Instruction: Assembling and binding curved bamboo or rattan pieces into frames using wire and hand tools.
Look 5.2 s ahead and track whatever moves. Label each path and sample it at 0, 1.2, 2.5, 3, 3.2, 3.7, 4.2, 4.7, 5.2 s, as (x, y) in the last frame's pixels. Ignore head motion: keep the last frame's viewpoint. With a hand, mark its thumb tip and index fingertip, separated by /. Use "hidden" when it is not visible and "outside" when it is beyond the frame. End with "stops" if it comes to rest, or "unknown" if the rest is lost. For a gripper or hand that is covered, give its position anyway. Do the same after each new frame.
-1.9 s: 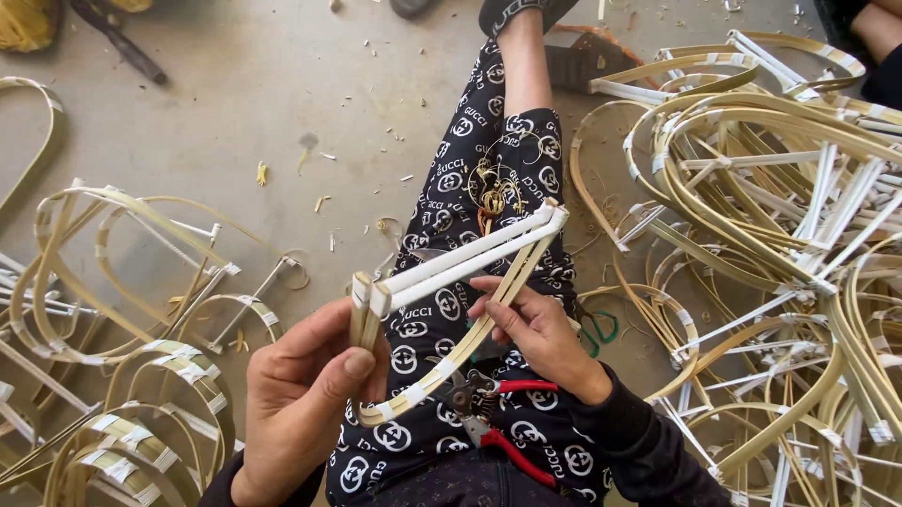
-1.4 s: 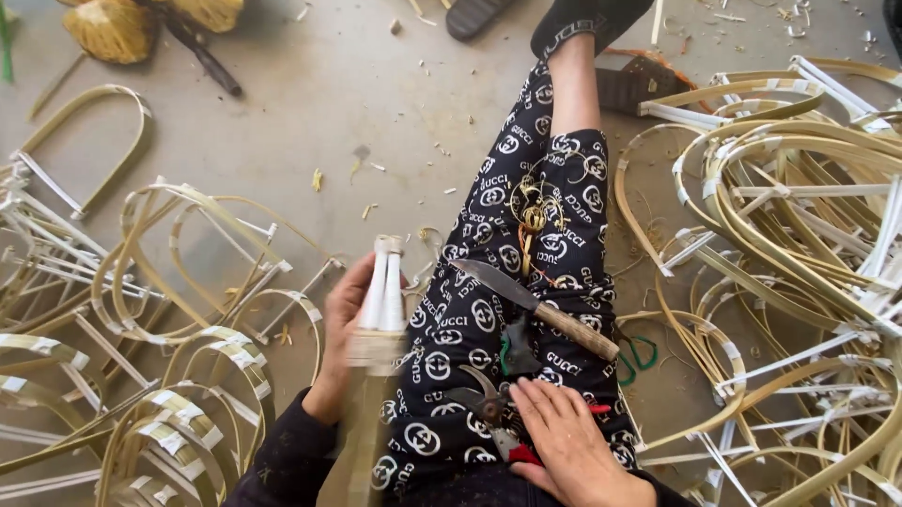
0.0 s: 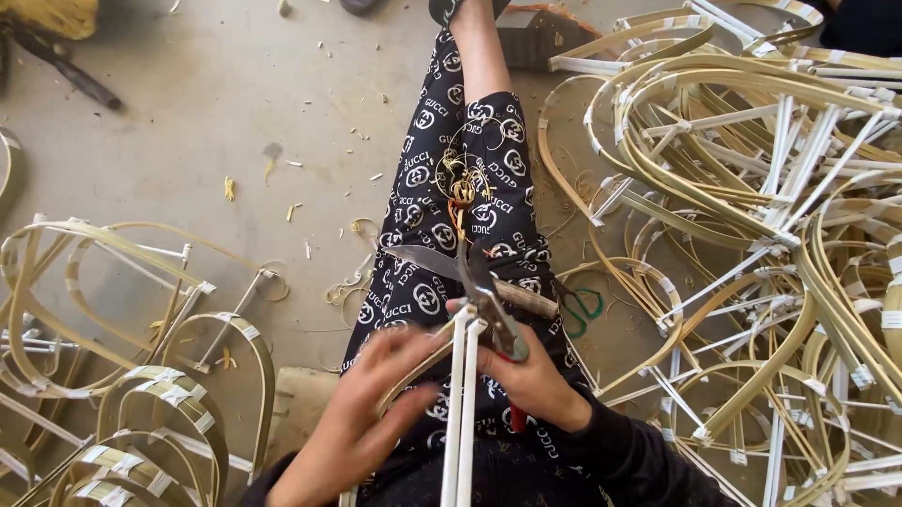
U-shaped bamboo frame with white crossbars: (454, 408) (347, 305) (434, 326) (452, 319) (459, 317) (474, 312) (501, 364) (519, 388) (509, 423)
red-handled pruning shears: (493, 321) (456, 366) stops
knife with wooden handle: (472, 277) (458, 287) (496, 296) (554, 305) (577, 308) (574, 413) (525, 430) (498, 450) (529, 417)
left hand: (431, 405)/(444, 356) (255, 304)/(256, 262) (268, 307)/(305, 268) unknown
right hand: (465, 352)/(452, 306) (446, 297)/(443, 259) (461, 322)/(454, 307) (516, 329)/(515, 335) (563, 296)/(536, 313) (539, 351)/(503, 330) (480, 392)/(466, 376) (460, 421)/(454, 353) (502, 386)/(489, 349)

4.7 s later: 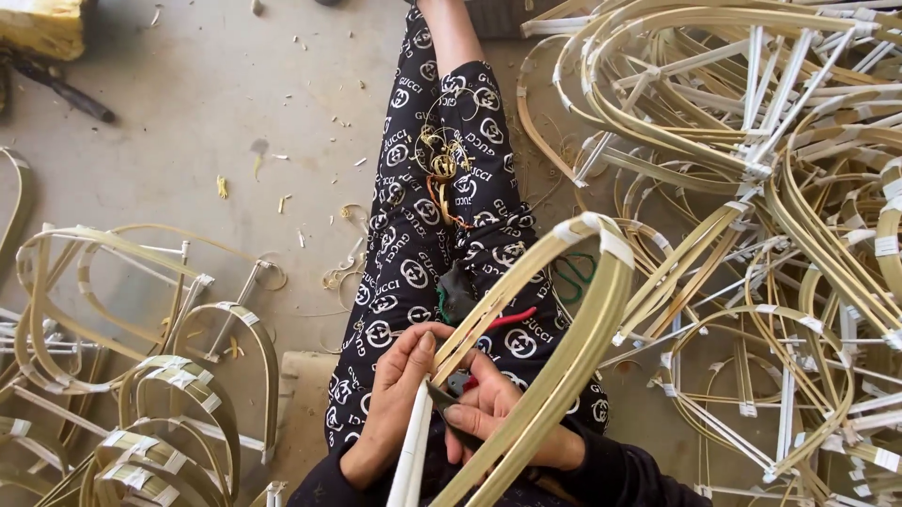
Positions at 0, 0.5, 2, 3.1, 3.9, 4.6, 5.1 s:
U-shaped bamboo frame with white crossbars: (507, 373) (500, 409) (527, 410) (518, 432) (452, 430) (379, 374) hidden
knife with wooden handle: (486, 437) (516, 402) (526, 419) (488, 451) (505, 403) hidden hidden
left hand: (427, 340)/(451, 337) (397, 380)/(418, 379) (400, 393)/(421, 394) (415, 414)/(435, 415) (375, 427)/(395, 426) (355, 378)/(377, 372) (246, 360)/(238, 331)
right hand: (448, 411)/(442, 344) (489, 373)/(476, 337) (498, 374)/(484, 348) (463, 415)/(450, 388) (485, 366)/(471, 348) (453, 398)/(448, 322) outside

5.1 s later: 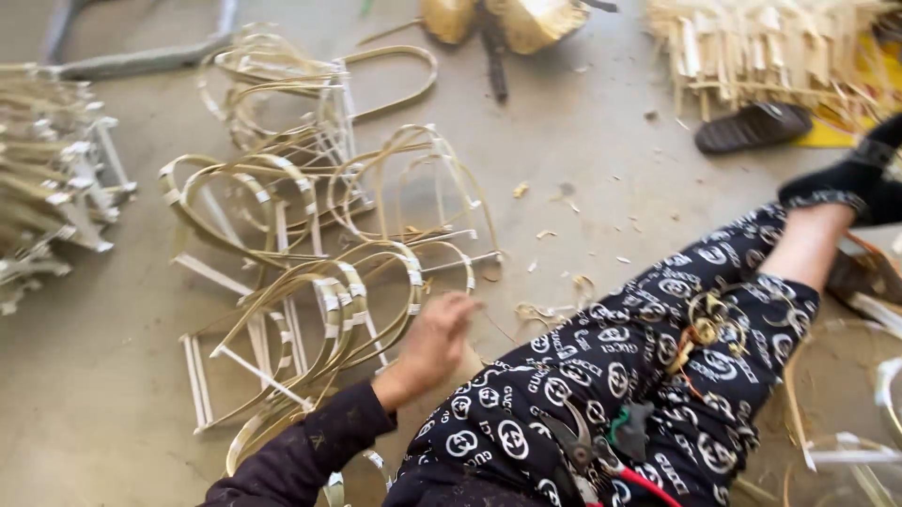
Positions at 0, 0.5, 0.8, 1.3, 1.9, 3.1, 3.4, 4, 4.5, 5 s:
U-shaped bamboo frame with white crossbars: hidden (396, 289) (574, 323) (624, 373) (553, 402) (522, 394) (597, 435) (572, 439) (578, 485) (591, 506)
red-handled pruning shears: (599, 458) (599, 458) (599, 458) (599, 458) (599, 458) (599, 458) (599, 458) (632, 440) (716, 494) outside
left hand: (464, 325)/(478, 303) (457, 298)/(453, 265) (532, 442)/(567, 438) (527, 312)/(528, 268) (583, 312)/(601, 299) (639, 352)/(653, 345) (668, 388)/(696, 361) (646, 398)/(664, 376) (615, 440)/(639, 436) (620, 464)/(642, 462)
right hand: (875, 163)/(855, 164) (900, 162)/(877, 141) (748, 379)/(684, 363) (681, 437)/(711, 393) outside/(615, 462) (631, 460)/(625, 430) (569, 449)/(567, 445) (625, 480)/(661, 429) outside/(727, 451) outside/(681, 488)

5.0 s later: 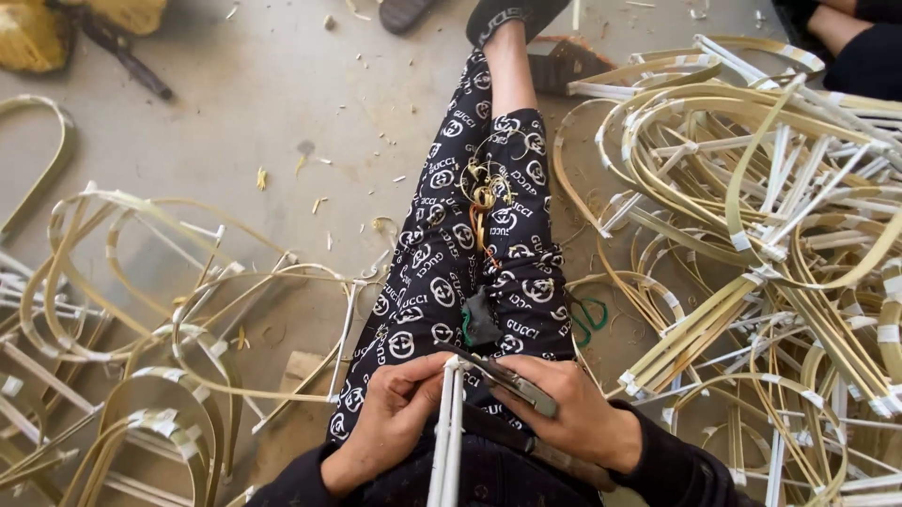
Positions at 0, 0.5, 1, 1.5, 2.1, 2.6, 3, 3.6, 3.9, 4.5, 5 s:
U-shaped bamboo frame with white crossbars: (447, 430) (440, 432) (450, 431) (436, 414) (450, 412) (473, 424) (302, 391) (418, 383) (730, 268) hidden hidden
U-shaped bamboo frame with white crossbars: (265, 331) (265, 331) (265, 331) (265, 331) (265, 331) (265, 331) (265, 331) (265, 331) (264, 334) (275, 277) (384, 388)
red-handled pruning shears: (510, 383) (511, 373) (504, 387) (531, 346) (499, 329) (612, 341) (501, 306) stops
knife with wooden handle: (528, 444) (528, 444) (528, 444) (528, 444) (528, 444) (528, 444) (528, 444) (528, 444) (528, 444) (509, 440) (523, 421)
left hand: (450, 376)/(467, 359) (442, 375)/(459, 358) (459, 380)/(476, 366) (413, 344)/(430, 325) (457, 363)/(463, 316) (468, 359)/(487, 337) (368, 290)/(384, 284) (376, 283)/(390, 259) (271, 284)/(258, 256) (206, 239)/(212, 228) (425, 340)/(437, 345)
right hand: (501, 394)/(496, 360) (519, 394)/(516, 342) (504, 415)/(509, 341) (515, 350)/(525, 345) (461, 360)/(461, 341) (576, 331)/(577, 306) (489, 350)/(507, 266) (422, 395)/(414, 390) (727, 303)/(718, 303) (470, 407)/(470, 377) (478, 368)/(462, 326)

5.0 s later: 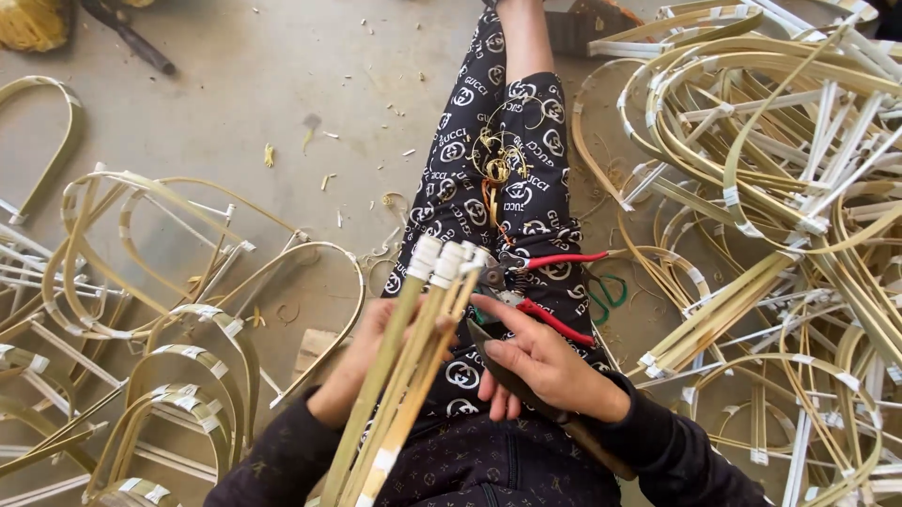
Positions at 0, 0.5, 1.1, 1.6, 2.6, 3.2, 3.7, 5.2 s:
U-shaped bamboo frame with white crossbars: (402, 366) (500, 344) (512, 375) (452, 333) (492, 364) (465, 377) (522, 382) (504, 441)
knife with wooden handle: (543, 399) (579, 362) (537, 417) (533, 454) (505, 444) (559, 453) (530, 456) (532, 449)
left hand: (440, 318)/(453, 323) (434, 363)/(462, 352) (447, 364)/(468, 365) (434, 373)/(440, 366) (436, 384)/(453, 370) (424, 398)/(439, 392) (434, 364)/(451, 368) (401, 441)/(419, 423)
right hand: (495, 345)/(478, 303) (531, 308)/(532, 274) (499, 372)/(462, 350) (484, 390)/(454, 353) (462, 406)/(451, 364) (497, 366)/(484, 356) (463, 399)/(455, 359) (484, 395)/(473, 374)

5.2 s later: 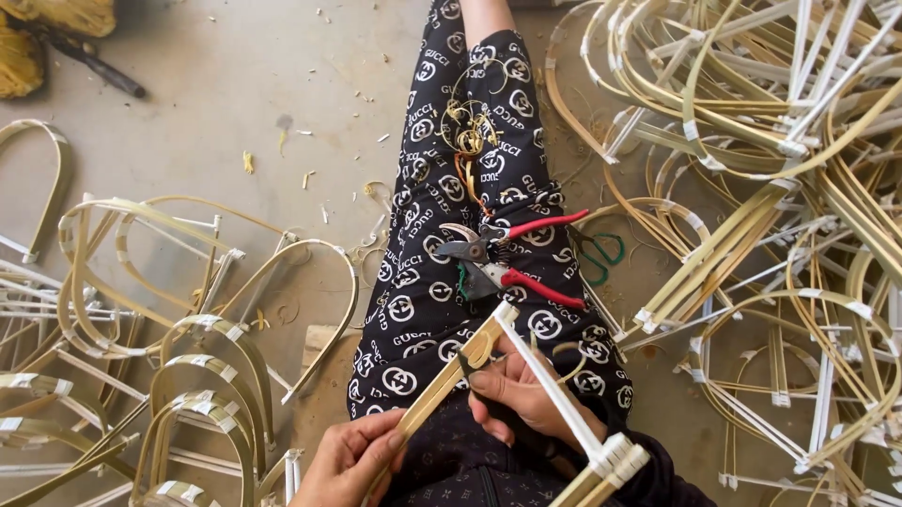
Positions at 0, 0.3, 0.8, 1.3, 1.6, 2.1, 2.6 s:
U-shaped bamboo frame with white crossbars: (500, 422) (478, 426) (449, 399) (353, 307) (363, 280) (282, 274) (507, 352)
knife with wooden handle: (521, 430) (532, 412) (524, 345) (516, 278) (560, 264) (549, 393) (583, 305)
left hand: (397, 434)/(416, 414) (378, 454)/(394, 434) (368, 427)/(388, 410) (417, 366)/(441, 360) (434, 337)/(461, 328) (343, 253)/(327, 242) (377, 301)/(425, 309)
right hand: (468, 382)/(458, 361) (489, 372)/(477, 365) (471, 375)/(482, 328) (493, 281)/(475, 236) (509, 229)/(495, 184) (461, 345)/(452, 297) (538, 227)/(491, 238)

